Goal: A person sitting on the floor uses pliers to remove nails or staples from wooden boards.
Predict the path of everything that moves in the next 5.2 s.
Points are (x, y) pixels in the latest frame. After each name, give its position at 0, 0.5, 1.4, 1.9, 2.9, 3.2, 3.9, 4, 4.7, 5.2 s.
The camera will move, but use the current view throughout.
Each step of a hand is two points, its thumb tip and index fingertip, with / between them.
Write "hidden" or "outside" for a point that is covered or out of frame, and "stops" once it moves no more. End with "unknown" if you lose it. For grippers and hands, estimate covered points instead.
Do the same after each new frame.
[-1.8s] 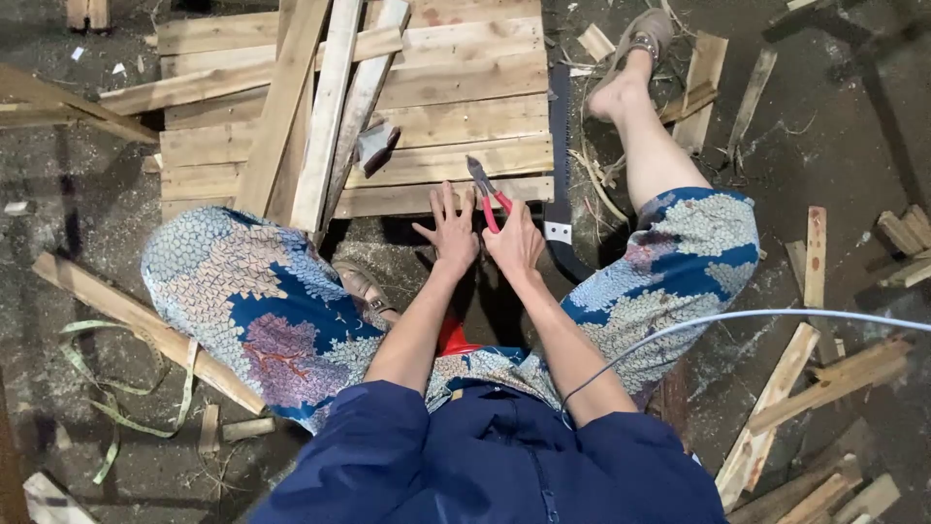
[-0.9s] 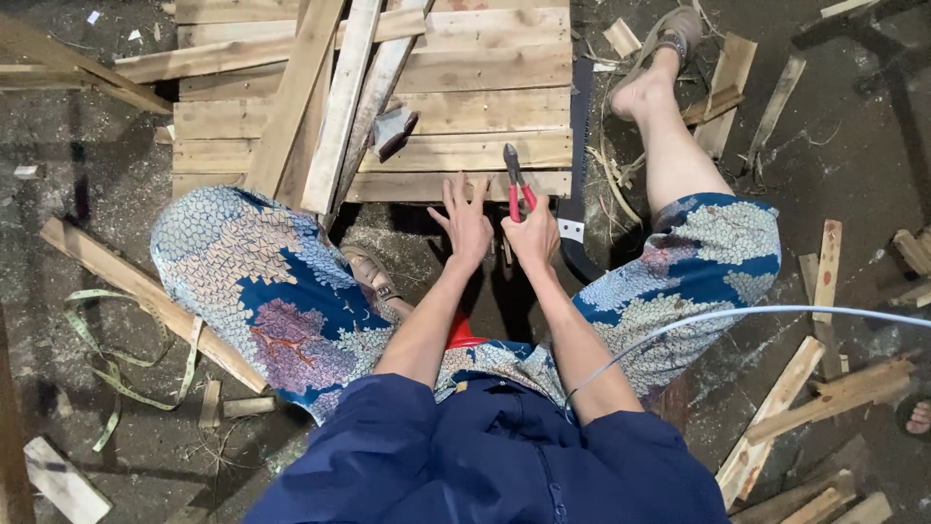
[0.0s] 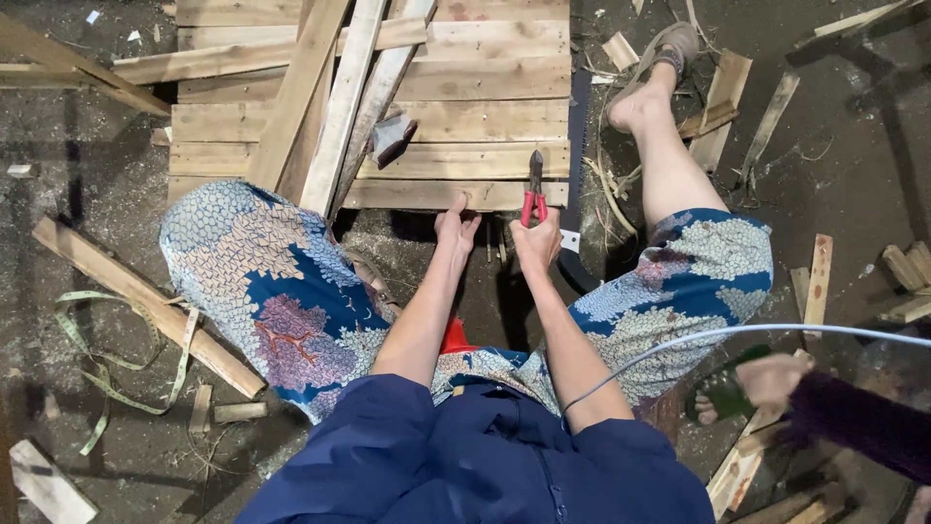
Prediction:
red-handled pliers: (534, 186) (527, 189) (522, 190) (521, 190) (505, 194) (504, 198) (502, 201) (504, 202) (510, 186) (525, 191)
left hand: (465, 193)/(456, 201) (460, 196)/(440, 212) (485, 213)/(487, 194) (485, 216)/(485, 193) (484, 229)/(483, 185) (484, 228)/(484, 188) (452, 201)/(447, 195) (428, 201)/(415, 215) (440, 194)/(436, 201) (433, 184)/(432, 185)

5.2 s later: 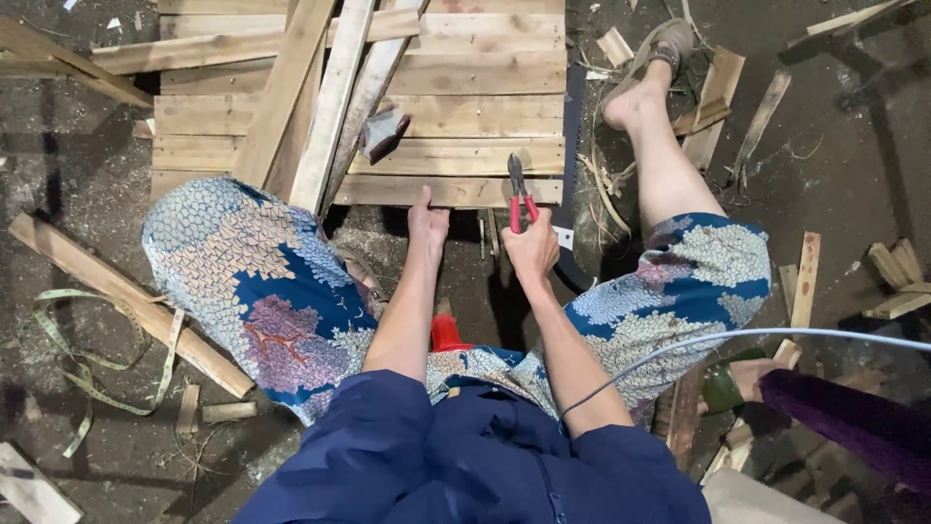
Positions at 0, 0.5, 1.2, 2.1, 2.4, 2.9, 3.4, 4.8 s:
red-handled pliers: (519, 191) (503, 201) (514, 179) (502, 180) (496, 187) (517, 186) (493, 212) (488, 202)
right hand: (511, 232)/(528, 220) (504, 239)/(519, 224) (503, 214)/(525, 197) (499, 222)/(523, 205) (500, 225)/(518, 214) (505, 206)/(526, 200) (480, 249)/(488, 244) (480, 244)/(499, 235)

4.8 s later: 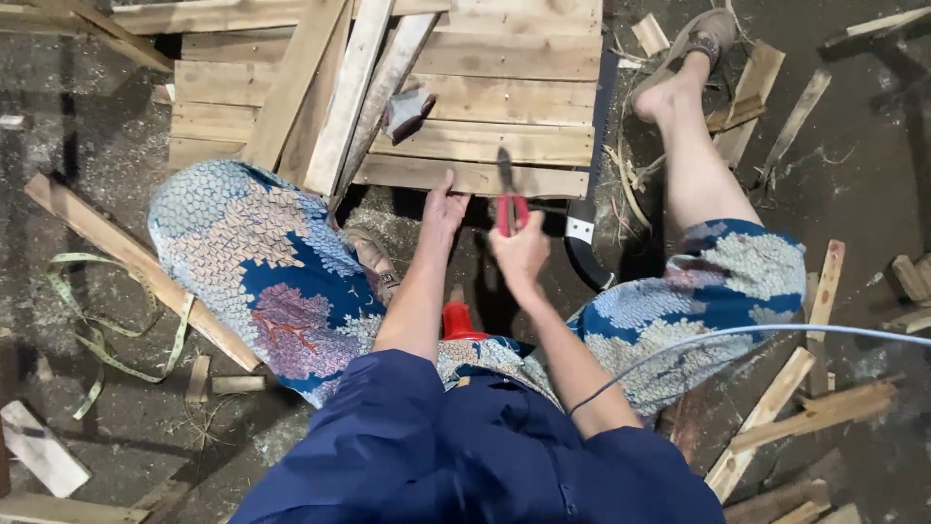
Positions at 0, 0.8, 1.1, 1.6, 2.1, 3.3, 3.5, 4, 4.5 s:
red-handled pliers: (508, 191) (563, 210) (566, 176) (575, 172) (563, 183) (520, 191) (546, 161) (544, 196) (518, 192)
left hand: (452, 166)/(451, 166) (450, 168)/(447, 168) (450, 170)/(447, 170) (480, 177)/(471, 169) (500, 190)/(503, 177) (451, 180)/(452, 192) stops
right hand: (497, 233)/(517, 226) (544, 204)/(564, 195) (539, 191)/(561, 195) (545, 208)/(563, 213) (536, 220)/(552, 224) (525, 222)/(546, 216) (531, 200)/(560, 182) (531, 199)/(552, 193) (520, 226)/(547, 218)

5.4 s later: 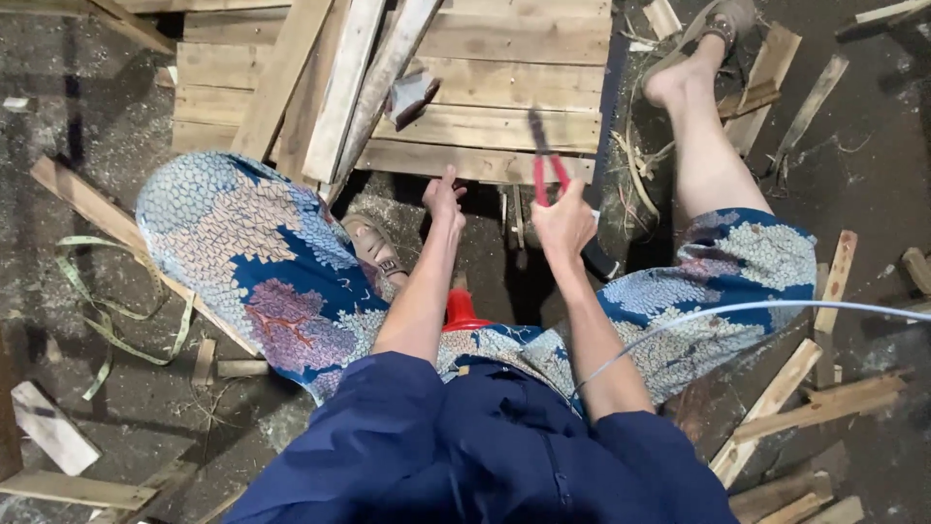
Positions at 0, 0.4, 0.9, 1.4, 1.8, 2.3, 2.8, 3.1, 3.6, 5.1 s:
red-handled pliers: (544, 153) (593, 165) (583, 161) (595, 171) (618, 149) (605, 117) (617, 114) (626, 109) (622, 113) (575, 193)
left hand: (453, 167)/(452, 182) (497, 169)/(492, 161) (504, 185)/(510, 169) (441, 168)/(428, 181) (465, 170)/(454, 178) (471, 176)/(456, 186) (474, 179)/(453, 188) (475, 179)/(454, 189) (474, 178)/(456, 183) (468, 160)/(458, 169)
right hand: (540, 202)/(562, 195) (560, 192)/(572, 197) (548, 189)/(559, 194) (560, 181)/(578, 196) (582, 164)/(596, 169) (573, 144)/(592, 145) (581, 133)/(595, 134) (590, 127)/(604, 128) (588, 126)/(599, 133) (552, 207)/(583, 211)

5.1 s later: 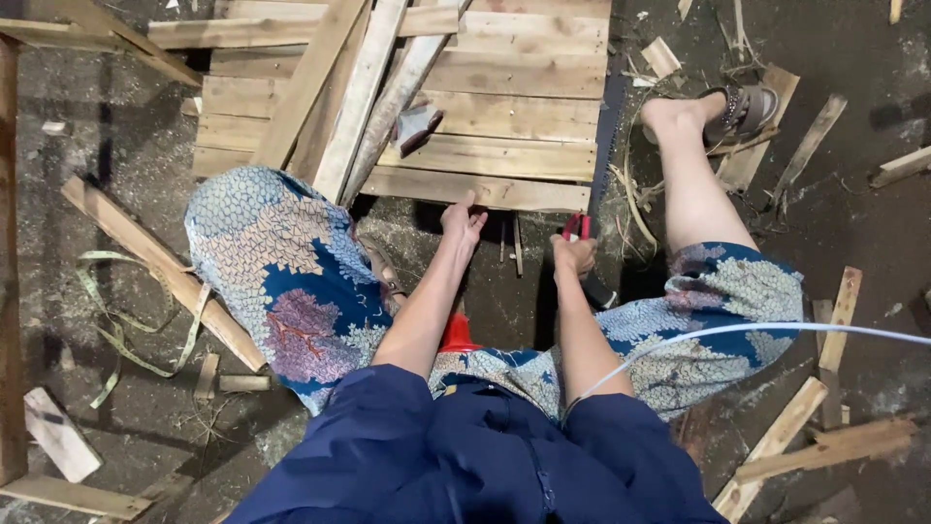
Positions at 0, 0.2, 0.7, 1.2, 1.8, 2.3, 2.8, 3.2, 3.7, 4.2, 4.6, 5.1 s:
small pale wood block: (660, 57) (660, 57) (660, 57) (660, 57) (660, 57) (660, 57) (660, 57) (665, 46) (674, 138) (533, 232) (514, 218) (505, 216)
right hand: (555, 238)/(586, 242) (555, 225)/(581, 215) (518, 202)/(526, 202) (521, 203)/(539, 209) (523, 217)/(531, 209) (657, 123)/(657, 120) (660, 71)/(680, 49) (669, 53)/(675, 53) (684, 142)/(698, 146) (539, 244)/(548, 236) (521, 214)/(528, 207) (558, 229)/(561, 222)

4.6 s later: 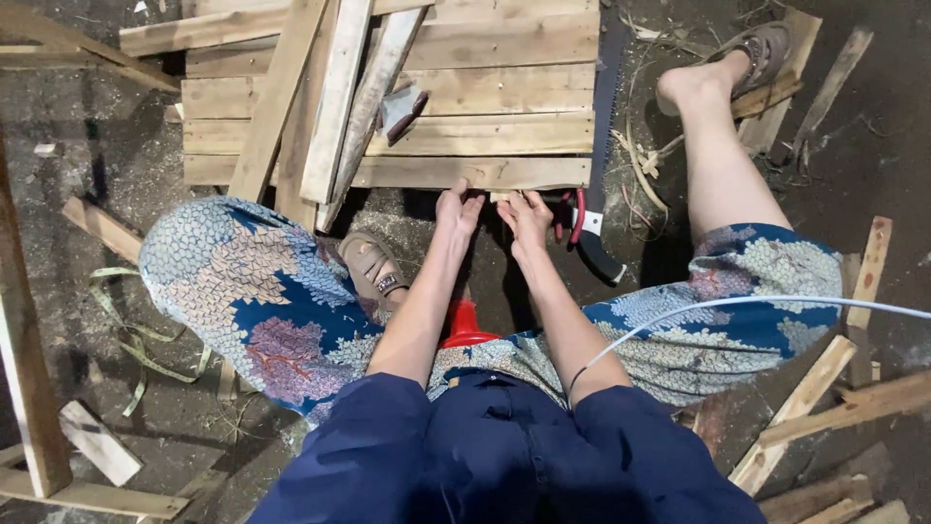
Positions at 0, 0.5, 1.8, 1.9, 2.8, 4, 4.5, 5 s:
red-handled pliers: (573, 210) (571, 203) (639, 170) (620, 159) (550, 165) (595, 164) stops
left hand: (466, 176)/(456, 182) (465, 179)/(452, 185) (468, 179)/(455, 185) (468, 185)/(457, 207) (446, 168)/(433, 183) (493, 193)/(488, 194) (495, 190)/(489, 196) (464, 170)/(446, 195)
right hand: (511, 191)/(518, 182) (551, 203)/(554, 195) (637, 193)/(628, 185) (627, 184)/(615, 177) (533, 213)/(554, 189) (562, 193)/(586, 183) stops

